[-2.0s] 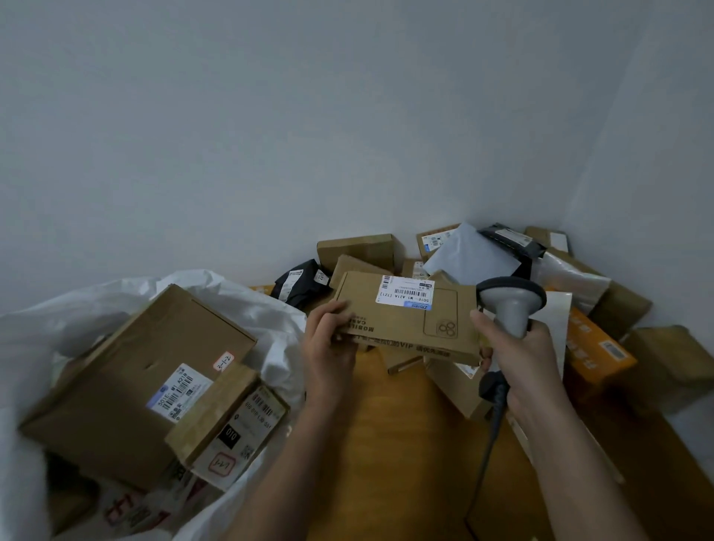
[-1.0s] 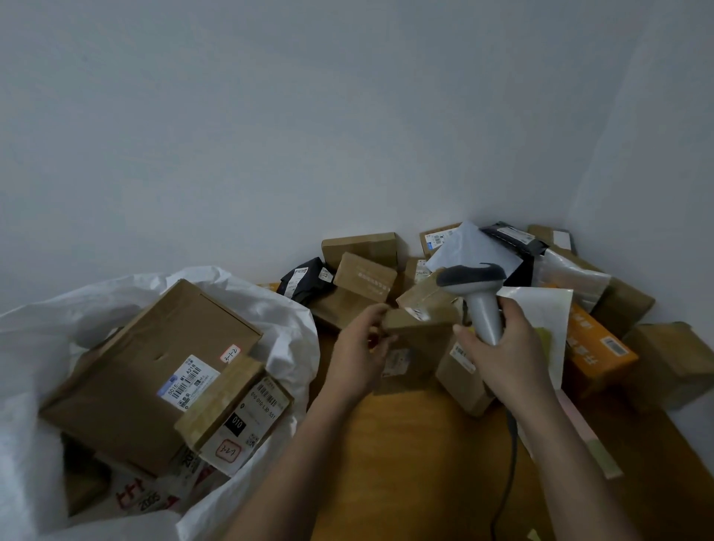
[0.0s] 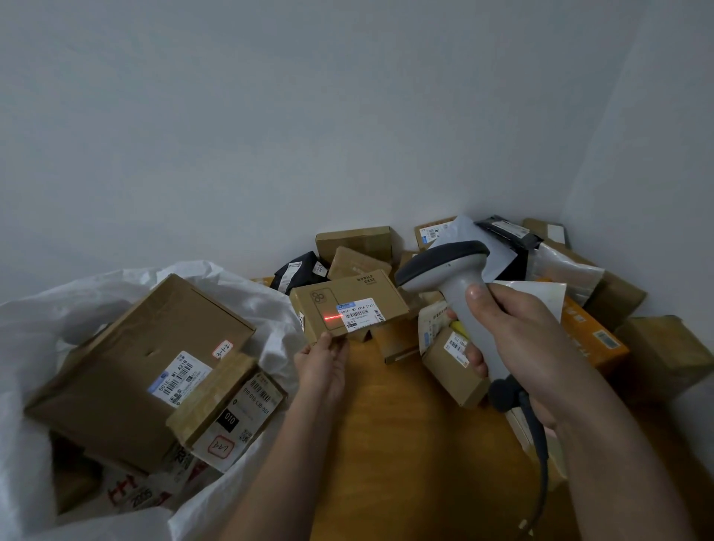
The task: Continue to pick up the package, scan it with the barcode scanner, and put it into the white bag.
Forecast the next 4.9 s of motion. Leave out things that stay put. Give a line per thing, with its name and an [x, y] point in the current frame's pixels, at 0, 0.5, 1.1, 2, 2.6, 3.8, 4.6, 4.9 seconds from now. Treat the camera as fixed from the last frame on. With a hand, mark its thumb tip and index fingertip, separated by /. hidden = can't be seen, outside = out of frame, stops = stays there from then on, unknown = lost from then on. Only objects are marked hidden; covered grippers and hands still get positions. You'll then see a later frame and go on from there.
grey barcode scanner: [460, 290] [447, 287] [367, 312] [450, 268] [441, 265] [499, 291] [474, 301] [449, 303]
flat printed cardboard box with blue-white label: [349, 306] [343, 299] [176, 360] [170, 373] stops
small thick cardboard box with large white label: [359, 263] [359, 263] [359, 263] [359, 263] [362, 261] [416, 315] [395, 353] [377, 338]
left hand: [331, 336]/[323, 336] [319, 332]/[296, 331] [179, 372]/[134, 367] [364, 283]/[333, 295] [355, 255]/[325, 270] [394, 334]/[364, 308] [389, 372]/[357, 338] [375, 344]/[357, 357]
right hand: [469, 282]/[448, 304] [456, 278]/[439, 300] [369, 299]/[359, 319] [455, 259]/[442, 277] [446, 259]/[434, 267] [446, 310]/[502, 282] [461, 303]/[463, 311] [452, 304]/[438, 314]

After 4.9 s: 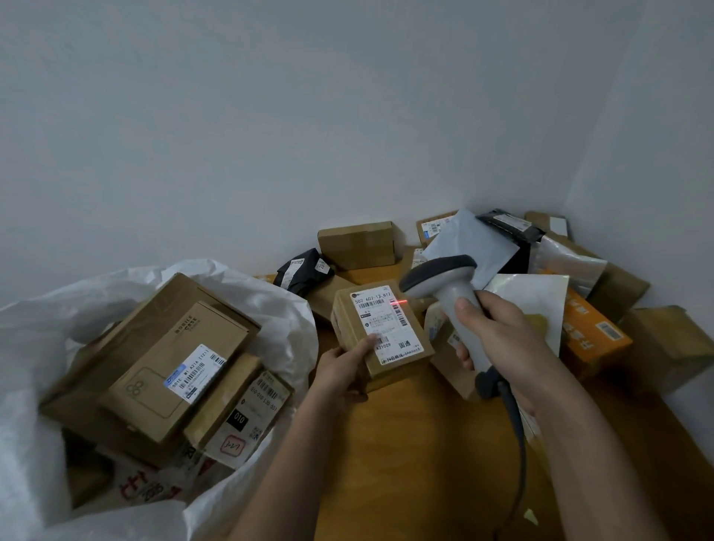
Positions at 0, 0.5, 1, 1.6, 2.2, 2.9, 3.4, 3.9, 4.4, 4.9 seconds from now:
grey barcode scanner: [453, 297] [457, 283] [456, 287] [330, 346] [316, 387] [275, 299] [311, 296] [230, 260] [213, 233] [176, 238]
small thick cardboard box with large white label: [382, 332] [374, 329] [351, 307] [138, 368] [95, 348] [24, 386] [4, 397] outside outside outside
large white woven bag: [154, 399] [154, 399] [154, 399] [154, 399] [155, 403] [73, 403] [101, 402] [13, 418] outside outside
left hand: [380, 338]/[361, 352] [372, 332]/[352, 351] [346, 315]/[320, 317] [166, 383]/[176, 326] [209, 359]/[183, 319] [168, 366]/[150, 343] [156, 377]/[151, 346] [120, 371]/[134, 340] [115, 376]/[132, 342] [29, 319]/[34, 302]
right hand: [455, 297]/[442, 307] [457, 283]/[443, 294] [429, 298]/[439, 297] [300, 384]/[325, 345] [284, 406]/[301, 395] [240, 331]/[273, 298] [269, 318]/[318, 290] [198, 289]/[237, 251] [160, 250]/[227, 224] [151, 268]/[174, 223]

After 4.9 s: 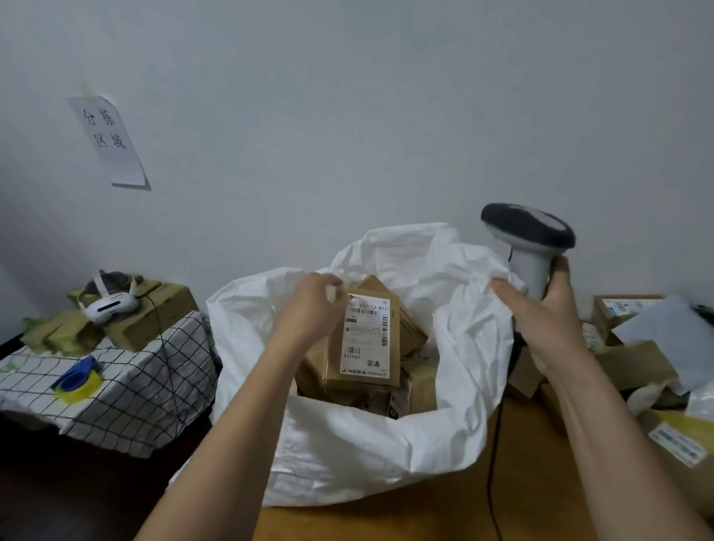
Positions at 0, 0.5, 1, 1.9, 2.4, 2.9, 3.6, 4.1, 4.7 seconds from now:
grey barcode scanner: [530, 257] [491, 249] [484, 252] [477, 156] [478, 198] [520, 227] [712, 300] outside [647, 320]
large white woven bag: [357, 368] [355, 373] [371, 384] [342, 349] [338, 359] [350, 367] [308, 347] stops
left hand: [347, 290]/[341, 278] [242, 294]/[244, 307] [278, 282]/[271, 274] [180, 230]/[192, 249] [176, 250]/[178, 268] [208, 278]/[207, 295] [492, 238]/[470, 202] [635, 372]/[636, 350] [492, 339]/[479, 336]
right hand: [491, 275]/[529, 244] [442, 270]/[487, 242] [448, 276]/[483, 248] [434, 187]/[478, 152] [437, 209]/[482, 192] [467, 228]/[517, 230] [681, 286]/[692, 286] outside [628, 320]/[634, 316]

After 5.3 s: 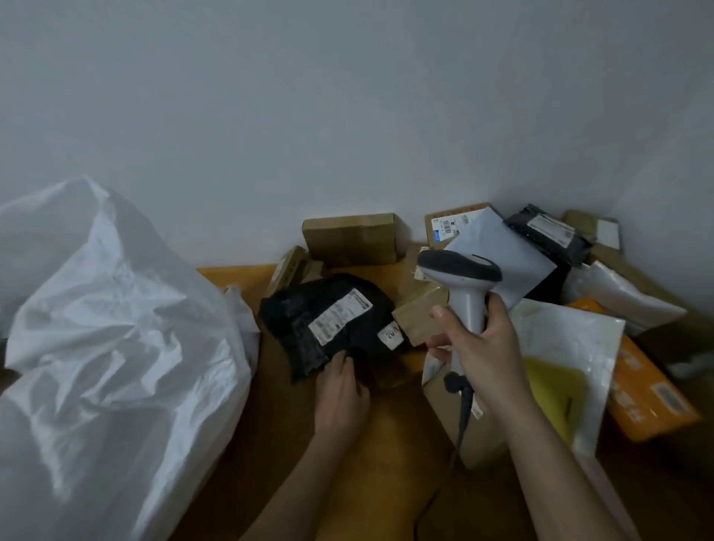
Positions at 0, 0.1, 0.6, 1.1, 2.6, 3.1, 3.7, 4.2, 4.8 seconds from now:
grey barcode scanner: [465, 298] [473, 316] [476, 356] [470, 345] [406, 497] [409, 513] [433, 520] outside outside
black plastic mailer with white label: [331, 321] [351, 350] [374, 458] [373, 452] [363, 486] [364, 484] [368, 484] [375, 466] [383, 428]
left hand: [358, 377]/[349, 350] [365, 406]/[362, 381] [354, 453]/[344, 430] [361, 459]/[331, 406] [343, 522]/[289, 521] [364, 523]/[308, 524] [349, 512]/[342, 521] [351, 503]/[339, 506] [352, 464]/[335, 477]
right hand: [436, 308]/[449, 294] [444, 325]/[458, 311] [447, 364]/[463, 353] [445, 351]/[459, 339] [407, 480]/[395, 507] [413, 502]/[408, 538] [437, 509]/outside outside outside

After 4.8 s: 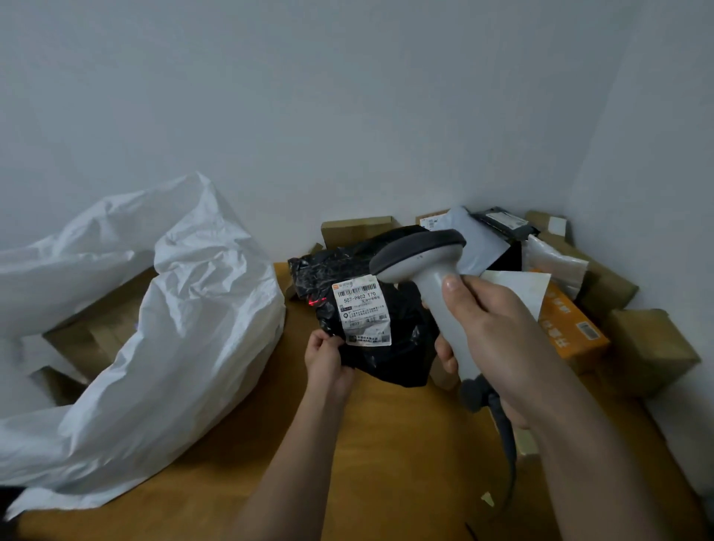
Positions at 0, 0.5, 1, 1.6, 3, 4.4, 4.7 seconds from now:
grey barcode scanner: [435, 284] [378, 240] [291, 225] [370, 235] [441, 233] [459, 261] [409, 264]
black plastic mailer with white label: [364, 309] [331, 249] [124, 278] [97, 349] stops
flat plain cardboard box with white label: [338, 289] [338, 289] [338, 289] [338, 289] [362, 274] [372, 308] [352, 301]
left hand: [346, 344]/[334, 340] [296, 294]/[279, 288] [59, 297]/[50, 304] [279, 244]/[276, 231] [353, 301]/[345, 288] [337, 319]/[333, 309] [322, 312]/[311, 311]
right hand: [445, 273]/[424, 303] [390, 226]/[370, 265] [300, 211]/[284, 241] [377, 223]/[361, 245] [433, 229]/[430, 238] [434, 261]/[445, 267] [416, 258]/[399, 279]

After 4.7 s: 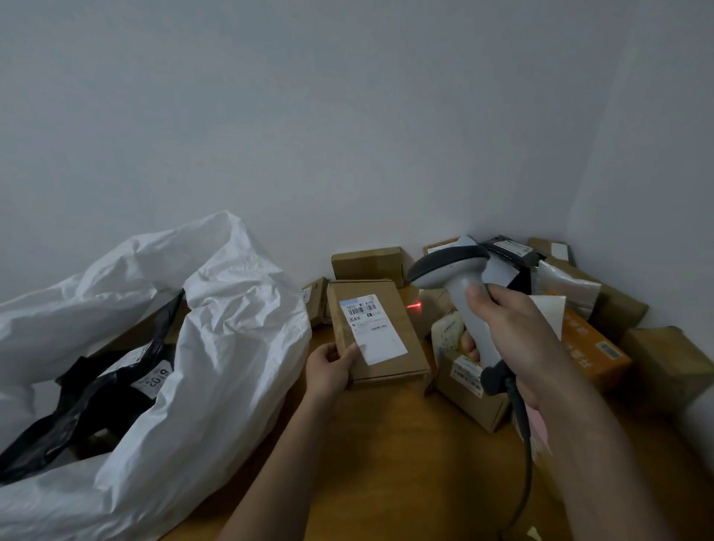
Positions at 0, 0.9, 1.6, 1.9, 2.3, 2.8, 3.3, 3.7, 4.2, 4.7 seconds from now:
grey barcode scanner: [462, 290] [471, 277] [414, 267] [415, 255] [374, 269] [383, 264] [429, 252] [415, 264] [408, 271] [415, 269]
flat plain cardboard box with white label: [377, 331] [369, 323] [369, 308] [350, 283] [168, 286] [157, 345] stops
small slim printed cardboard box: [314, 300] [314, 300] [314, 300] [314, 300] [314, 300] [314, 300] [314, 300] [314, 295] [336, 313] [350, 342]
left hand: [355, 343]/[340, 343] [347, 342]/[335, 341] [341, 332]/[337, 326] [317, 311]/[302, 298] [173, 303]/[145, 322] [258, 292]/[250, 272] [360, 295]/[352, 278] [330, 305]/[310, 299] [354, 331]/[337, 323] [368, 356]/[331, 369]
right hand: [469, 284]/[451, 305] [474, 267]/[455, 289] [419, 260]/[410, 284] [416, 247]/[407, 275] [376, 258]/[365, 281] [385, 255]/[375, 276] [431, 247]/[422, 266] [416, 262]/[411, 274] [409, 270]/[404, 278] [417, 265]/[410, 274]

